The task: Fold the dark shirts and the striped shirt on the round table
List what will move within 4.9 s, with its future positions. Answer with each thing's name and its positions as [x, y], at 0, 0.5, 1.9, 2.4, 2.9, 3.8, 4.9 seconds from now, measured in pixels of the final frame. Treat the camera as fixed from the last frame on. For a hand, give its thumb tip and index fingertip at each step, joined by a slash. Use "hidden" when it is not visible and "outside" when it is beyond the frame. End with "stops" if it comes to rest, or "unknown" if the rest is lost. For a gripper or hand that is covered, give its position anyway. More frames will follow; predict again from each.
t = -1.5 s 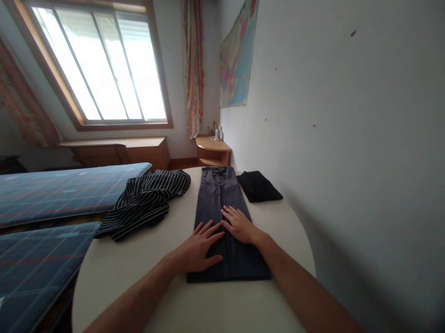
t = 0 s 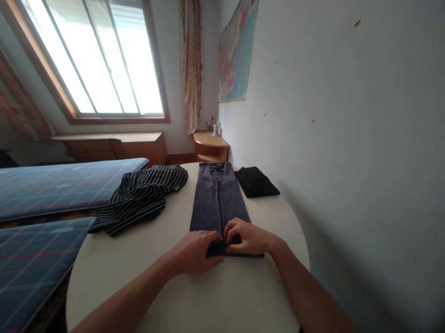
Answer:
dark blue-gray shirt: [220, 211] [219, 208] [217, 201] [217, 201] [217, 201] [215, 218] [214, 220]
left hand: [218, 260]/[222, 244] [195, 255]/[210, 237] [198, 213]/[202, 210] [194, 215]/[200, 209] [198, 215]/[200, 201] [196, 229]/[197, 221] [198, 224]/[205, 219]
right hand: [228, 252]/[228, 249] [232, 241]/[227, 239] [228, 208]/[227, 206] [238, 213]/[233, 200] [236, 213]/[234, 205] [235, 226]/[230, 217] [228, 224]/[227, 221]

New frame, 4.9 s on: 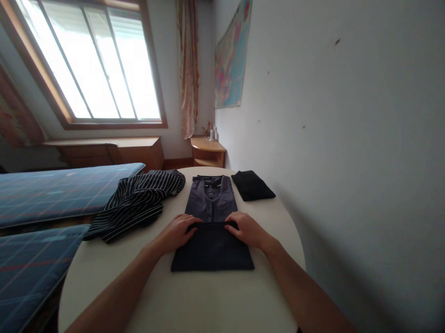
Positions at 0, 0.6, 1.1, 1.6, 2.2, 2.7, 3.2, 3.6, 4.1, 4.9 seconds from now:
dark blue-gray shirt: [212, 224] [213, 232] [213, 235] [213, 235] [214, 235] [213, 228] [217, 245] [214, 240] [216, 257] [219, 275]
left hand: [196, 228]/[202, 223] [196, 235]/[200, 232] [193, 236]/[198, 233] [195, 239]/[198, 235] [196, 237]/[197, 236] [195, 220]/[198, 218] [194, 230]/[196, 229] [194, 220]/[196, 218] [193, 218]/[195, 216] [192, 235]/[195, 233]
right hand: [226, 227]/[224, 225] [229, 233]/[227, 230] [231, 236]/[228, 232] [233, 239]/[230, 235] [232, 237]/[225, 231] [228, 216]/[225, 213] [233, 228]/[230, 224] [230, 218]/[227, 215] [233, 217]/[229, 214] [234, 232]/[229, 230]

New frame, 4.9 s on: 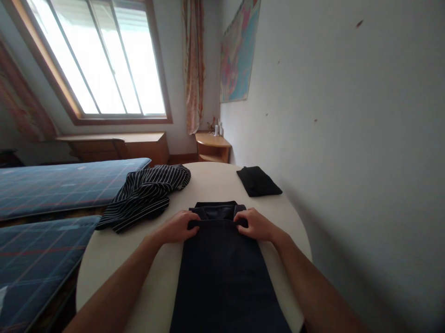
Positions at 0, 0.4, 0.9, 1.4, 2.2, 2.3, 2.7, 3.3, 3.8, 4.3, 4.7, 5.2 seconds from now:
dark blue-gray shirt: [224, 268] [223, 256] [222, 252] [224, 254] [223, 232] [223, 231] [219, 228] [221, 224] [224, 227] [221, 227] [221, 228] [205, 238]
left hand: [197, 228]/[200, 227] [198, 198]/[197, 196] [196, 201]/[195, 196] [221, 227]/[218, 213] [224, 239]/[228, 230] [231, 243]/[230, 224] [225, 248]/[233, 227] [234, 268]/[245, 241] [227, 242]/[230, 221] [212, 226]/[217, 212] [212, 215]/[213, 206] [179, 194]/[185, 199]
right hand: [239, 227]/[234, 225] [242, 199]/[238, 196] [238, 200]/[235, 195] [224, 213]/[221, 204] [250, 208]/[253, 204] [245, 205]/[247, 198] [231, 213]/[235, 200] [249, 205]/[254, 206] [250, 201]/[246, 199] [242, 191]/[236, 187] [229, 190]/[223, 186] [196, 209]/[192, 204]

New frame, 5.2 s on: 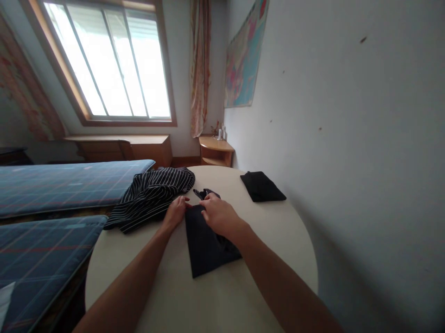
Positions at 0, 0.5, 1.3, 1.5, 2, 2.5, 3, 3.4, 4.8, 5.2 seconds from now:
dark blue-gray shirt: [211, 240] [213, 230] [211, 236] [214, 237] [219, 237] [235, 227] [235, 222] [243, 197] hidden [265, 183]
left hand: [185, 196]/[191, 201] [190, 203]/[189, 204] [203, 214]/[204, 207] [205, 215]/[203, 206] [214, 224]/[207, 210] [226, 231]/[224, 214] [223, 228]/[223, 213] [217, 226]/[217, 214] [217, 226]/[217, 215] [210, 218]/[210, 206]
right hand: [203, 212]/[199, 207] [188, 233]/[186, 223] [202, 237]/[200, 225] [220, 218]/[221, 214] [224, 217]/[233, 223] [239, 208]/[244, 209] [236, 207]/[234, 201] [244, 186]/[241, 180] unknown

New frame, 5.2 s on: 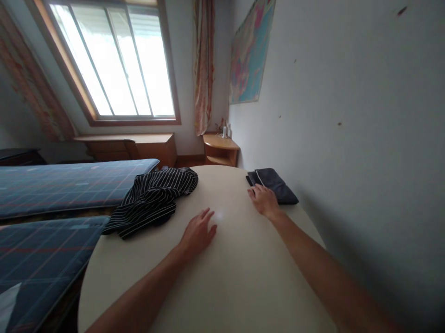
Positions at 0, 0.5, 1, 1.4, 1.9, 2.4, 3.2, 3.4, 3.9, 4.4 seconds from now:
black shirt with white stripes: [150, 198] [148, 199] [172, 198] [183, 201] [193, 204] [200, 201] [212, 223] [210, 226] [207, 257] [205, 258]
left hand: [213, 225]/[213, 212] [170, 205]/[162, 193] [211, 225]/[217, 209] [217, 246]/[226, 222] [200, 214]/[203, 218] [203, 238]/[204, 216] [196, 211]/[201, 202] [199, 221]/[202, 208] [199, 220]/[200, 225] [196, 216]/[199, 224]
right hand: [249, 190]/[250, 190] [243, 211]/[241, 208] [233, 224]/[231, 202] [234, 219]/[231, 218] [235, 231]/[230, 212] [247, 203]/[246, 208] [250, 204]/[244, 202] [242, 223]/[239, 204] [249, 220]/[247, 218] [247, 236]/[242, 205]

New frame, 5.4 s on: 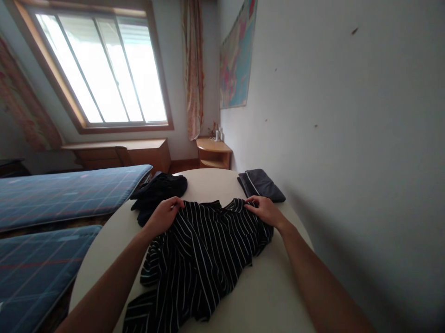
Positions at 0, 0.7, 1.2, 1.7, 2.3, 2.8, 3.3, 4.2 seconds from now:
black shirt with white stripes: [202, 252] [200, 216] [203, 220] [198, 217] [202, 211] [206, 211] [205, 211] [209, 204]
left hand: [182, 205]/[186, 205] [188, 178]/[188, 163] [204, 217]/[199, 207] [179, 187]/[181, 183] [187, 222]/[185, 205] [185, 220]/[187, 215] [192, 239]/[200, 226] [174, 207]/[176, 205]
right hand: [245, 205]/[244, 204] [234, 166]/[234, 158] [231, 198]/[237, 195] [246, 189]/[245, 186] [221, 230]/[221, 231] [254, 198]/[253, 194] [246, 200]/[244, 198] [246, 202]/[246, 201]

